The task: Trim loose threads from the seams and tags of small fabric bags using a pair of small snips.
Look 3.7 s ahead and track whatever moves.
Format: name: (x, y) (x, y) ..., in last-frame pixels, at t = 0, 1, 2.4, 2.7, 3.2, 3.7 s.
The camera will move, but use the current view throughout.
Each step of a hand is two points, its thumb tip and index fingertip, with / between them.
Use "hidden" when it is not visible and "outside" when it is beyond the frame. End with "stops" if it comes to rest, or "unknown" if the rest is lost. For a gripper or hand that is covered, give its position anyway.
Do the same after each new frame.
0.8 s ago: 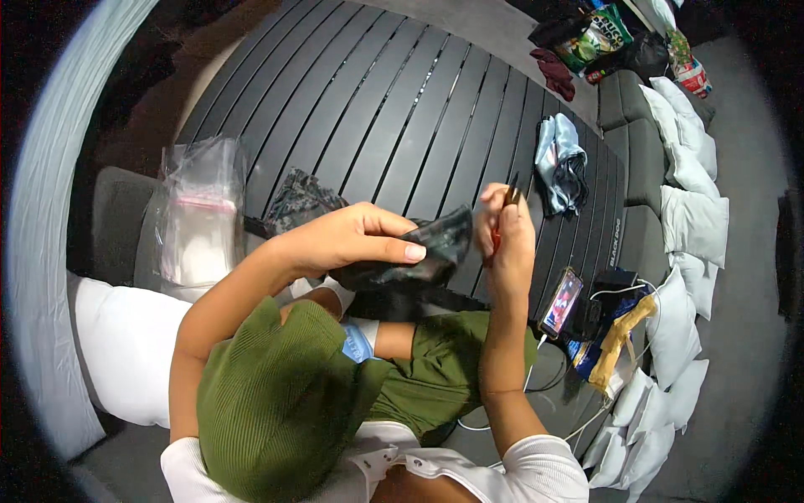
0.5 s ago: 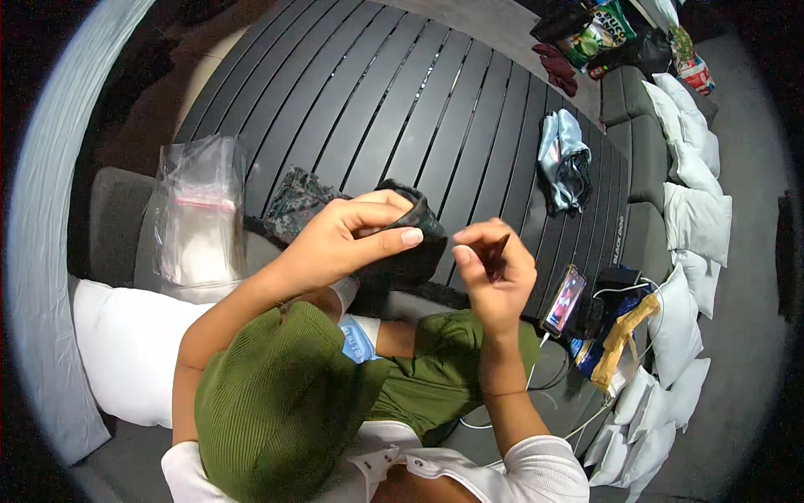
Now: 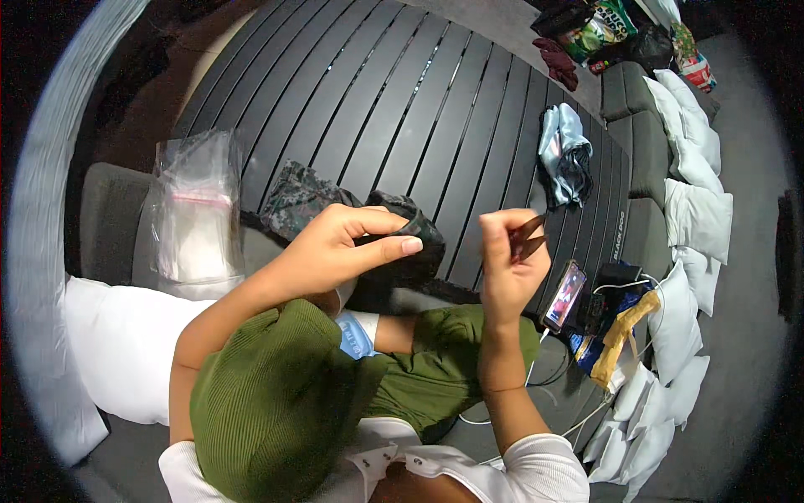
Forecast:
camouflage fabric bag: (374, 224) (416, 212) (388, 169) (388, 170) (390, 168) (391, 176)
small red-handled snips: (525, 236) (572, 192) (573, 223) (579, 234) (587, 250) hidden
left hand: (412, 249)/(406, 252) (308, 187)/(284, 178) (262, 159)/(273, 163) (266, 160)/(281, 162) (270, 161)/(283, 166) (272, 168)/(265, 157)
right hand: (478, 222)/(487, 225) (555, 180)/(558, 181) (573, 213)/(565, 229) (528, 197)/(533, 207) (582, 237)/(570, 252) (506, 205)/(521, 209)

